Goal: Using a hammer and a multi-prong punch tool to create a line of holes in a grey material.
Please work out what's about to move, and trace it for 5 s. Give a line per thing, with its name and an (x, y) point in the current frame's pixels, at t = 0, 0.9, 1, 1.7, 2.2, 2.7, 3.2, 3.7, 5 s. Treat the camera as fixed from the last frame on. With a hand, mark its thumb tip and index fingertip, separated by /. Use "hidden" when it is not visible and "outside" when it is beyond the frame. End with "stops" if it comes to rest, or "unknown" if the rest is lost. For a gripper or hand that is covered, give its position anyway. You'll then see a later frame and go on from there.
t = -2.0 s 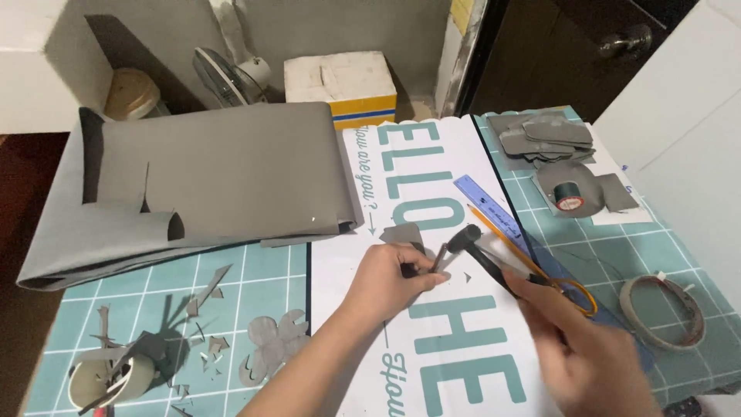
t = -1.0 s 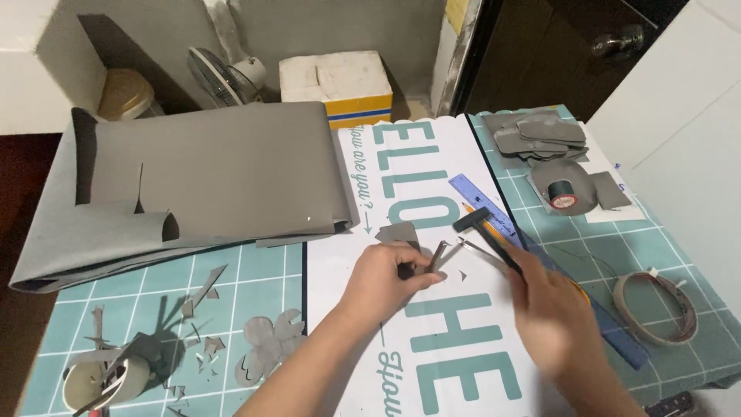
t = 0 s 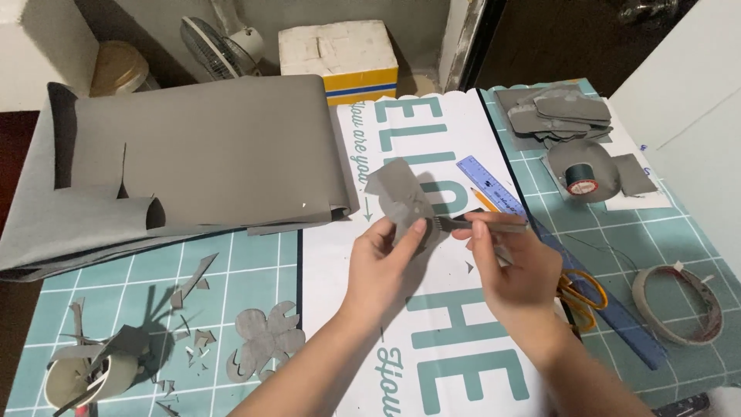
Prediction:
metal multi-prong punch: (480, 226) (475, 230) (495, 218) (494, 216) (469, 237) (469, 237) (470, 241) (469, 241) (457, 241)
small grey leather cutout: (403, 203) (400, 211) (405, 211) (415, 223) (414, 286) (420, 287) (421, 284) (421, 285) (420, 295)
left hand: (431, 221)/(422, 239) (417, 227)/(416, 237) (416, 226)/(414, 238) (453, 220)/(444, 214) (408, 268)/(411, 263) (401, 273)/(403, 268) (409, 281)/(415, 265) (409, 281)/(412, 264) (415, 295)/(410, 274)
right hand: (484, 226)/(473, 225) (468, 227)/(462, 230) (493, 213)/(481, 219) (490, 208)/(486, 216) (458, 230)/(459, 242) (463, 231)/(469, 241) (462, 235)/(467, 244) (464, 236)/(467, 247) (452, 238)/(452, 242)

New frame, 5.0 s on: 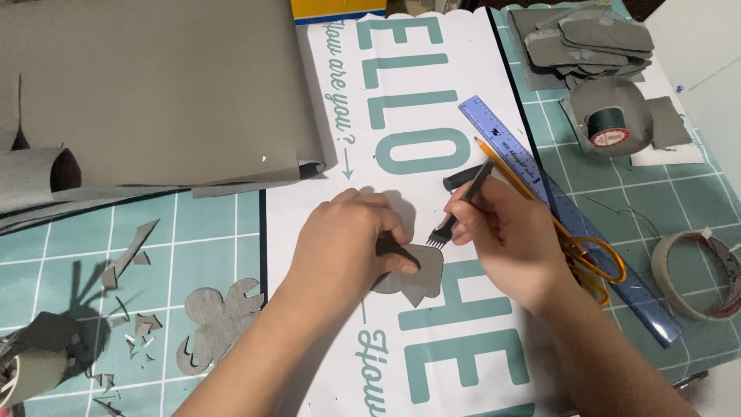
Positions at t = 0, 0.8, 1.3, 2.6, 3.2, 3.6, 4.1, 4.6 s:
metal multi-prong punch: (460, 205) (454, 209) (452, 209) (452, 211) (451, 212) (449, 215) stops
left hand: (405, 272)/(400, 247) (404, 274)/(401, 249) (406, 274)/(401, 250) (406, 272)/(401, 249) (406, 273)/(401, 249) (406, 274)/(401, 250) (405, 273)/(402, 248) (440, 254)/(447, 224)
right hand: (453, 203)/(452, 206) (445, 213)/(447, 210) (442, 215)/(445, 213) (443, 220)/(445, 216) (445, 220)/(445, 217) (442, 221)/(444, 221) (441, 228)/(445, 227) (437, 225)/(449, 239)

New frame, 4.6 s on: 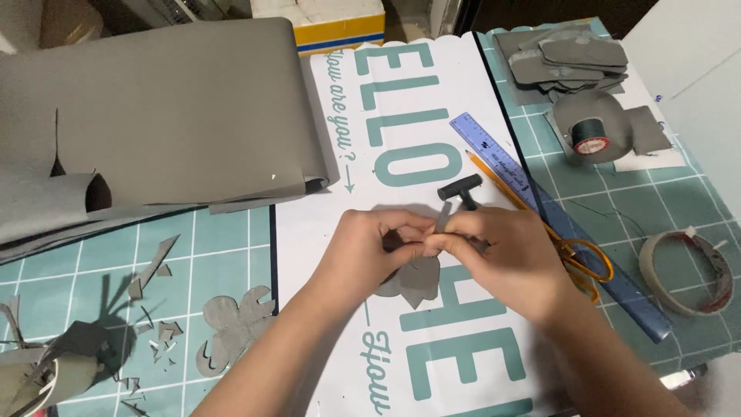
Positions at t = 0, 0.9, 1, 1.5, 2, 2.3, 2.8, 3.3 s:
small black hammer: (479, 217) (549, 203) (554, 228) (650, 237) (636, 228) (592, 220) (504, 235) (545, 230)
left hand: (433, 258)/(438, 230) (438, 260)/(432, 253) (437, 261)/(433, 250) (437, 263)/(436, 251) (438, 262)/(435, 253) (438, 263)/(436, 251) (440, 265)/(439, 252) (451, 253)/(452, 245)
right hand: (429, 232)/(441, 244) (593, 256)/(576, 223) (602, 282)/(581, 231) (632, 303)/(627, 254) (628, 303)/(613, 264) (640, 293)/(618, 248) (560, 302)/(530, 249) (599, 295)/(582, 236)

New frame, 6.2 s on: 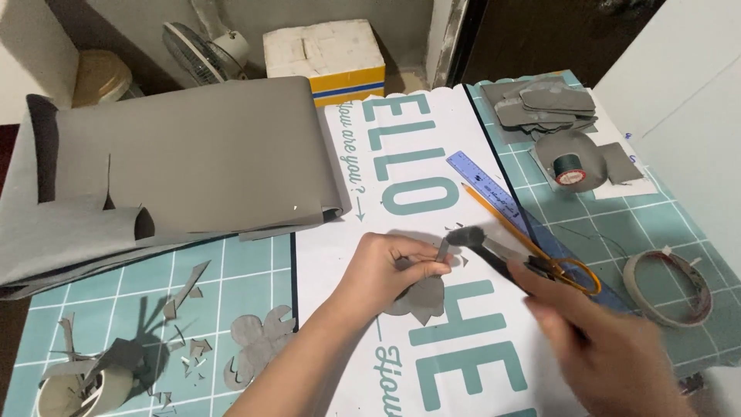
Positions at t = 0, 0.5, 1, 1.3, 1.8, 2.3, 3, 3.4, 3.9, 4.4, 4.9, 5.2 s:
small black hammer: (496, 262) (697, 267) (504, 266) (470, 224) (469, 236) stops
metal multi-prong punch: (441, 253) (441, 251) (441, 256) (441, 252) (456, 257) (516, 257) (483, 266) (480, 267) (480, 269) (480, 267) (467, 265) (448, 267)
left hand: (450, 273)/(453, 262) (448, 272)/(450, 261) (447, 274)/(451, 263) (447, 273)/(452, 260) (429, 293)/(428, 271) (431, 292)/(431, 277) (417, 296)/(423, 273) (415, 296)/(423, 276) (416, 296)/(423, 276) (416, 296)/(423, 276) (446, 300)/(451, 272) (446, 286)/(438, 286)
right hand: (544, 312)/(532, 270) (630, 340)/(607, 332) (540, 309)/(527, 264) (498, 260)/(483, 229) (443, 256)/(448, 258) (511, 256)/(509, 255) (468, 259)/(480, 265) (468, 260)/(479, 266) (465, 261)/(476, 265) (468, 263)/(478, 266) (455, 260)/(468, 271) (436, 274)/(456, 273)

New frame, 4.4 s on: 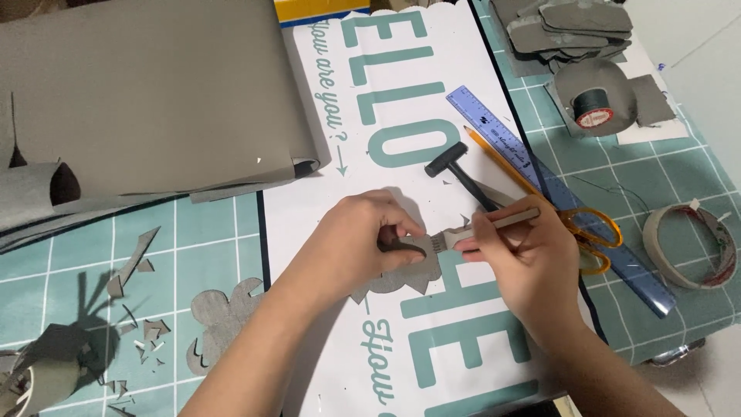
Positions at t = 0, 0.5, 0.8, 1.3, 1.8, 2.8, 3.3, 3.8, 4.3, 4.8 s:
small black hammer: (475, 191) (475, 191) (475, 191) (491, 185) (552, 231) (525, 241) (687, 241) (652, 257) (627, 255) (650, 247)
metal multi-prong punch: (485, 227) (470, 225) (449, 230) (450, 232) (450, 234) (449, 238) (458, 230) stops
small grey leather cutout: (403, 266) (416, 269) (414, 273) (417, 276) (418, 278) (421, 282) (421, 279) (421, 273) (418, 284) (419, 280)
left hand: (410, 264)/(418, 239) (446, 268)/(453, 235) (446, 252)/(436, 253) (457, 258)/(436, 257) (458, 257)/(428, 263) (467, 260)/(449, 251) (468, 249)/(472, 237) (468, 249)/(468, 241) (469, 252)/(469, 238) (469, 251)/(474, 235)
right hand: (471, 222)/(482, 225) (457, 219)/(472, 232) (435, 238)/(458, 236) (511, 206)/(519, 196) (593, 281)/(571, 229) (577, 298)/(556, 248) (651, 282)/(632, 237) (657, 307)/(637, 276) (625, 290)/(598, 267) (624, 279)/(610, 278)

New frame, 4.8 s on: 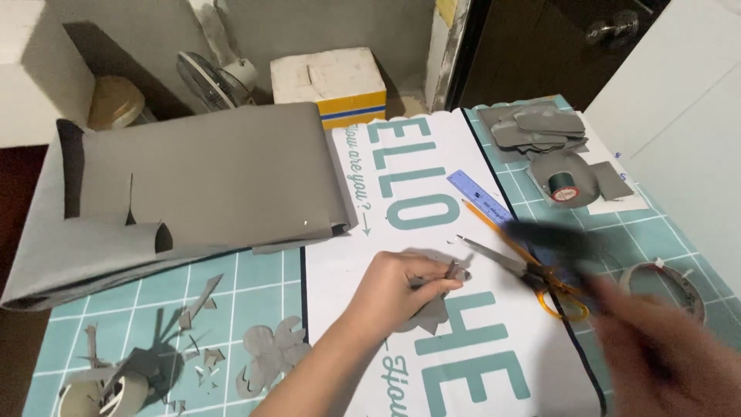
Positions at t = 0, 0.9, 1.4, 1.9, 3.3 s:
small black hammer: (581, 280) (501, 285) (502, 279) (519, 273) (531, 287)
right hand: (565, 302)/(557, 303) (559, 330)/(537, 292) (566, 333)/(540, 292) (593, 319)/(586, 295) (578, 319)/(561, 284)

